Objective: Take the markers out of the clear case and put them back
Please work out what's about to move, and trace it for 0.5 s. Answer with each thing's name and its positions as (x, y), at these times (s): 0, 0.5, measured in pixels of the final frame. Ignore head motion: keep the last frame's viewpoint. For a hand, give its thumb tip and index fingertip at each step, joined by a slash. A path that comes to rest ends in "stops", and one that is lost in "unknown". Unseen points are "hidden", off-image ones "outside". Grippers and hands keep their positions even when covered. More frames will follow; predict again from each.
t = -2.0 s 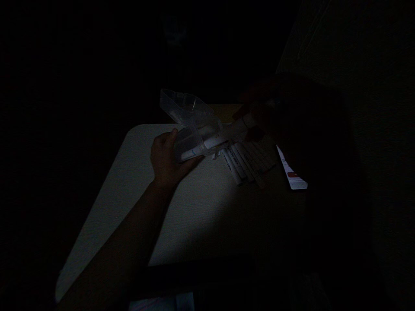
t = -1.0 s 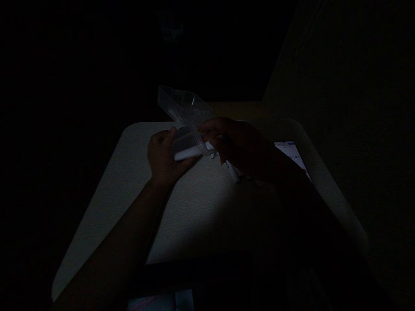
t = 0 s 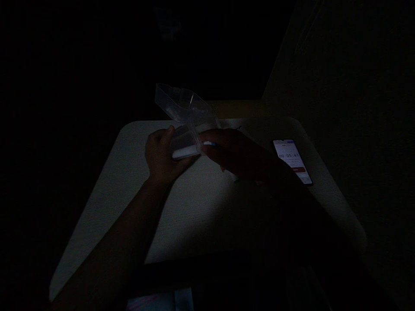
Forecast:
right hand: (201, 147)/(195, 150) (208, 144)/(199, 141)

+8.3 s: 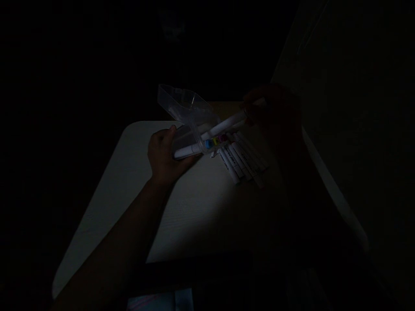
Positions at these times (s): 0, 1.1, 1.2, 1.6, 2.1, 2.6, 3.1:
white marker with dark cap: (230, 122) (209, 136) (208, 136) (208, 136) (205, 136) stops
right hand: (247, 106)/(242, 102) (230, 126)/(217, 128) (230, 126)/(218, 127) (225, 131)/(216, 127) (223, 134)/(214, 128) (224, 133)/(213, 128) (223, 133)/(212, 131)

